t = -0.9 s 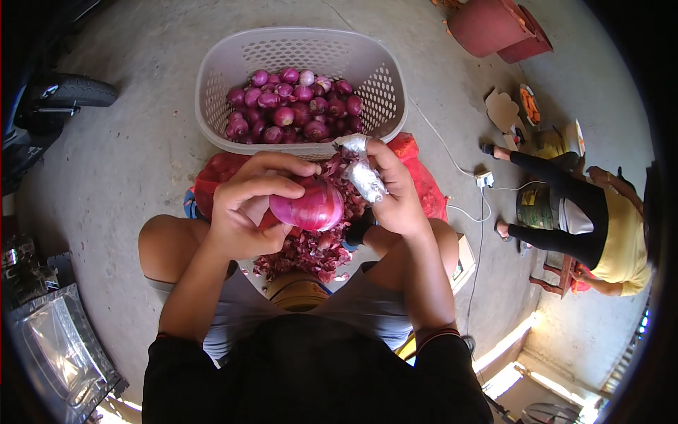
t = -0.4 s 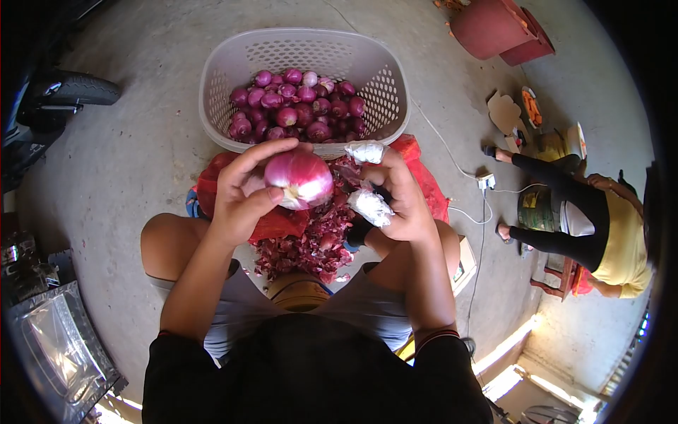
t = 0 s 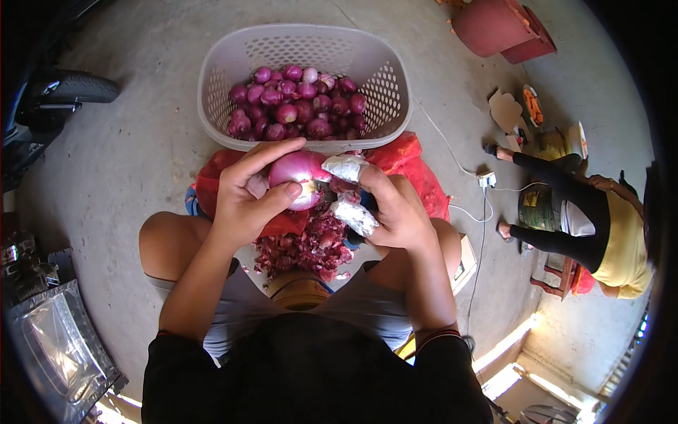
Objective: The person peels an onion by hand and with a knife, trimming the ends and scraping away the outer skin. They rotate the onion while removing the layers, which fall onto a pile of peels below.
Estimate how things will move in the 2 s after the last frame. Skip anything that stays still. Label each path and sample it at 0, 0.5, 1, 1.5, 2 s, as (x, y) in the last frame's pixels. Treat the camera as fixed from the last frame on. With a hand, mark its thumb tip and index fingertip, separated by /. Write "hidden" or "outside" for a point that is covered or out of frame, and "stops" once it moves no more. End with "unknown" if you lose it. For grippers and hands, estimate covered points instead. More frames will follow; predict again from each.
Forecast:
small knife with blue handle: (350, 191) (347, 192) (362, 164) (345, 191) (344, 189)
right hand: (351, 219)/(341, 170) (357, 216)/(339, 175) (354, 188)/(353, 151) (353, 221)/(336, 176) (355, 220)/(335, 171)

